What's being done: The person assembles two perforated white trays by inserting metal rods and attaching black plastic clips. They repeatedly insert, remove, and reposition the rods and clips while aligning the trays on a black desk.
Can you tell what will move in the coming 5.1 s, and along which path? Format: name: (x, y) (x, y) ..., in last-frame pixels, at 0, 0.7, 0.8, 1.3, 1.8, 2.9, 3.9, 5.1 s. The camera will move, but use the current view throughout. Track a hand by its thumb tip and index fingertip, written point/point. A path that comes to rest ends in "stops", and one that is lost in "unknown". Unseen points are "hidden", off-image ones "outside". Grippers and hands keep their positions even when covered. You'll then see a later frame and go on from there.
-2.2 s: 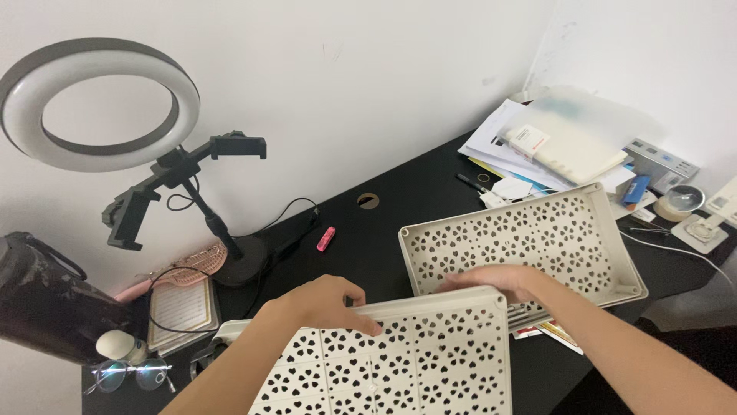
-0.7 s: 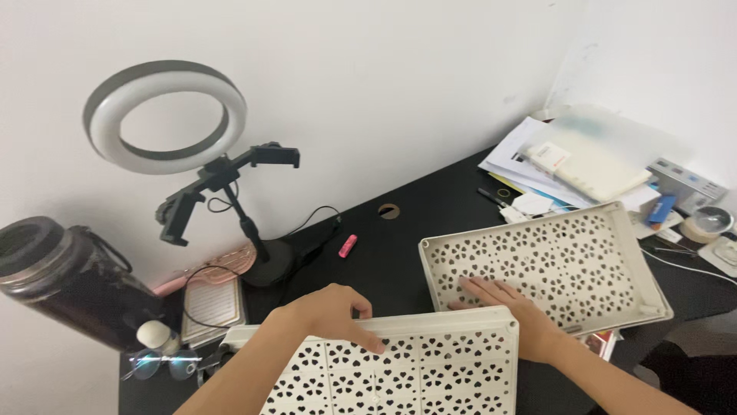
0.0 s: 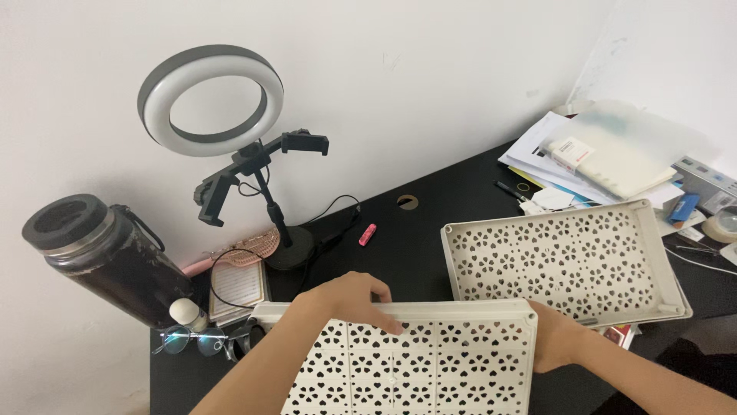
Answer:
white perforated tray with caster wheels: (397, 369) (386, 367) (385, 365) (360, 362) (359, 359) (355, 356) (361, 362) (374, 380)
black plastic caster wheel: hidden (534, 295) (538, 295) (509, 301) (510, 299) (499, 293) (493, 289) hidden
left hand: (395, 336)/(381, 315) (398, 330)/(411, 304) (403, 325)/(410, 302) (480, 308)/(451, 293) (489, 286)/(446, 288) (481, 280)/(461, 271) (469, 272)/(458, 278) (476, 295)/(480, 287)
right hand: (513, 357)/(500, 336) (519, 294)/(517, 281) (529, 286)/(525, 281) (495, 295)/(502, 285) (498, 303)/(508, 293) (491, 304)/(503, 288) (484, 290)/(508, 291) (485, 337)/(468, 270)

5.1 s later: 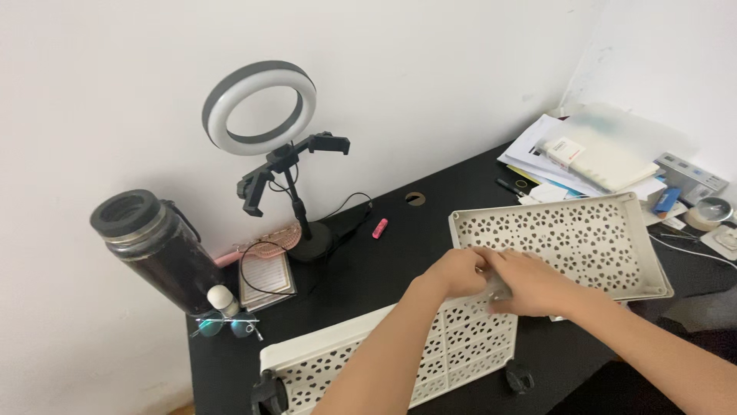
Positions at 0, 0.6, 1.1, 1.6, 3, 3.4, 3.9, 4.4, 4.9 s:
white perforated tray with caster wheels: (394, 355) (409, 352) (390, 369) (365, 383) outside outside (357, 368) stops
black plastic caster wheel: hidden hidden (540, 319) (509, 360) hidden hidden hidden hidden hidden
left hand: (483, 278)/(486, 272) (377, 334)/(368, 312) (362, 377)/(353, 354) outside/(327, 407) outside outside/(318, 357) (389, 370)/(378, 298) (486, 319)/(492, 288) (500, 294)/(500, 289)
right hand: (492, 312)/(475, 255) (497, 309)/(489, 272) (491, 327)/(487, 303) (469, 362)/(470, 334) outside/(423, 396) outside/(411, 346) (498, 382)/(452, 304) (601, 339)/(567, 282) (593, 302)/(584, 282)

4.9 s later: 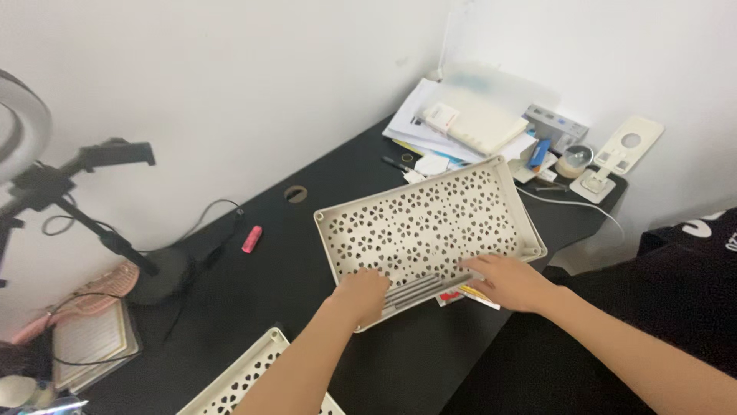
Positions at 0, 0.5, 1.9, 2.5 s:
white perforated tray with caster wheels: (256, 392) (256, 392) outside outside
thin metal rod: hidden (422, 289) (248, 320) (272, 349)
left hand: (376, 300)/(378, 292) (388, 302)/(388, 293) (253, 347)/(253, 338) (263, 367)/(257, 343)
right hand: (471, 288)/(462, 265) (451, 289)/(448, 283) (227, 325)/(234, 310) (278, 345)/(278, 338)

